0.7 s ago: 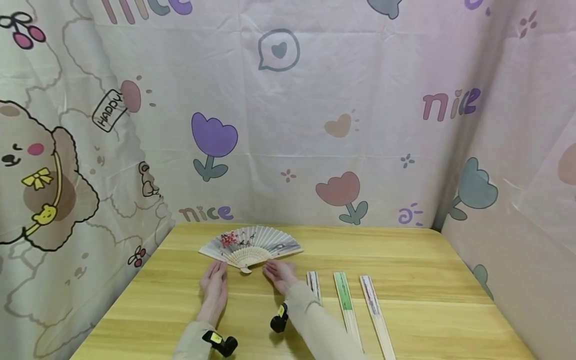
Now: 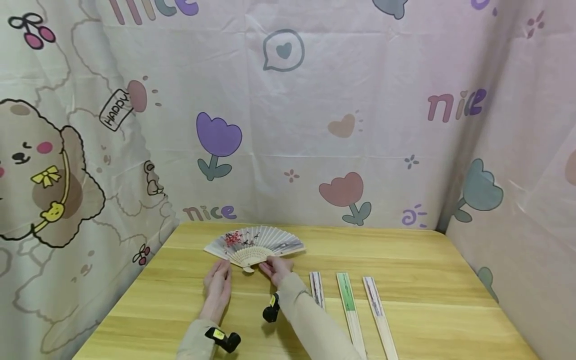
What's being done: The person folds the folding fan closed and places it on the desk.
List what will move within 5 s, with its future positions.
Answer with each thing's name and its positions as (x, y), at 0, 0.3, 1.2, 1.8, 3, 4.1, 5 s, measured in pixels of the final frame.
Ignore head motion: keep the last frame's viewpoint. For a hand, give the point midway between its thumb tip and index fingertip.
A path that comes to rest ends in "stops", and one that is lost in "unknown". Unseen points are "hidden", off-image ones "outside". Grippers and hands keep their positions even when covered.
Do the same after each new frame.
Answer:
white folding fan with red blossoms: (254, 245) (255, 245) (255, 241) (260, 238) (275, 242) (283, 246) (289, 246)
left hand: (215, 264) (217, 262) (221, 254) (224, 256) (241, 258) (251, 259) (257, 261)
right hand: (261, 259) (260, 259) (267, 260) (276, 259) (293, 269) (301, 271) (306, 274)

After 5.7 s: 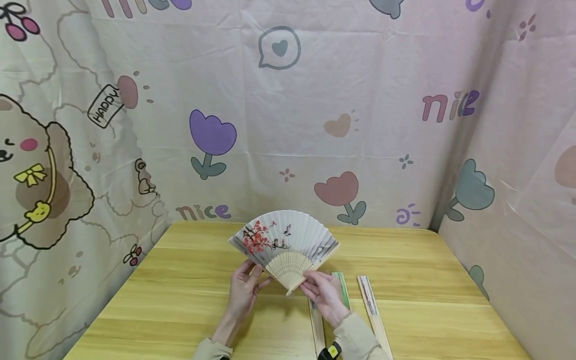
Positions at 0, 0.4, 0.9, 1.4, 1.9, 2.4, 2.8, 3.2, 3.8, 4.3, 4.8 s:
white folding fan with red blossoms: (285, 247) (285, 248) (286, 249) (285, 251) (285, 254) (285, 256) (284, 259) (284, 260) stops
left hand: (255, 262) (256, 262) (257, 263) (258, 264) (258, 264) (259, 265) (260, 265) (261, 267) stops
right hand: (298, 275) (298, 276) (297, 277) (295, 277) (295, 279) (293, 281) (292, 283) (292, 283) (291, 285) stops

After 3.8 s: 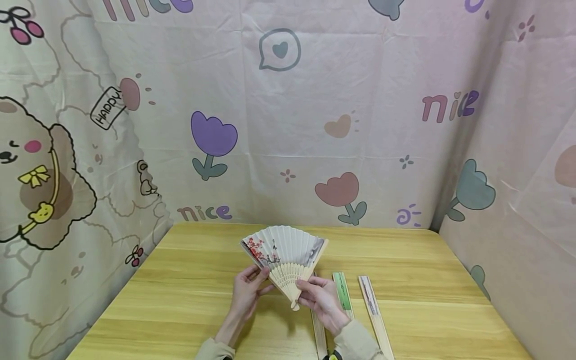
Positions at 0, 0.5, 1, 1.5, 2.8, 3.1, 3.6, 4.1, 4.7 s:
white folding fan with red blossoms: (286, 261) (286, 263) (286, 265) (286, 266) (285, 267) (282, 269) stops
right hand: (292, 285) (291, 286) (288, 288) (289, 290) (288, 288) (285, 289) (285, 292) (283, 297) (282, 304)

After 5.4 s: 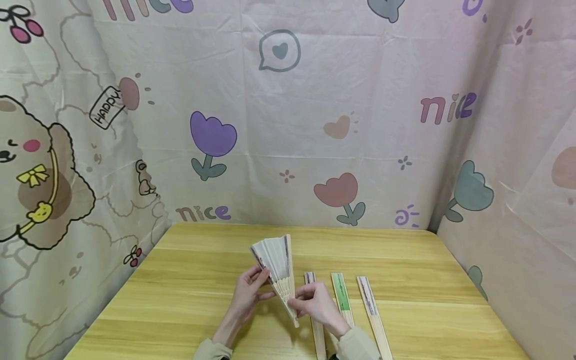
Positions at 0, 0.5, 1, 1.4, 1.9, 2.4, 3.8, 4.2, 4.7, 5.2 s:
white folding fan with red blossoms: (278, 272) (277, 274) (277, 276) (277, 276) (276, 278) (278, 279) (276, 286) stops

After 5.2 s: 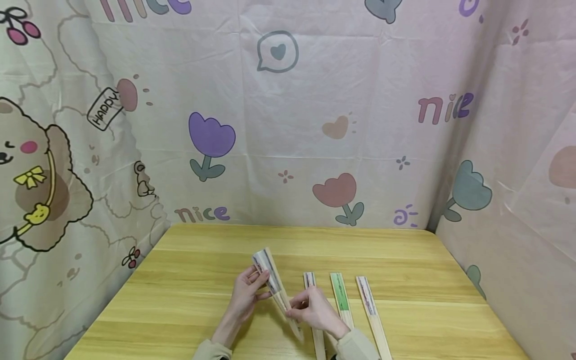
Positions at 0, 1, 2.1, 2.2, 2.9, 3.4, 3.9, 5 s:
white folding fan with red blossoms: (275, 288) (276, 293) (274, 295) (274, 296) (276, 305) (277, 307) (280, 309) (280, 311)
right hand: (279, 319) (278, 318) (273, 317) (273, 318) (276, 326) (276, 327) (277, 327) (296, 298)

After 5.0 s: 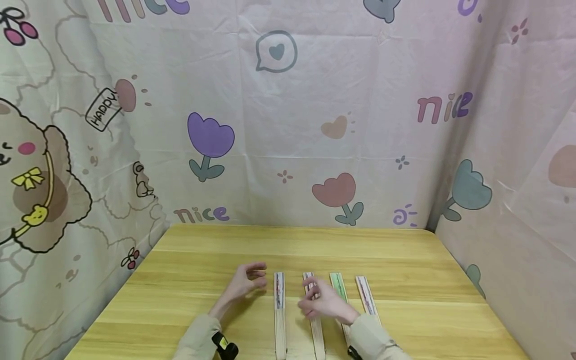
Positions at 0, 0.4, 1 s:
left hand: (259, 277) (249, 266) unknown
right hand: (296, 299) (340, 267) unknown

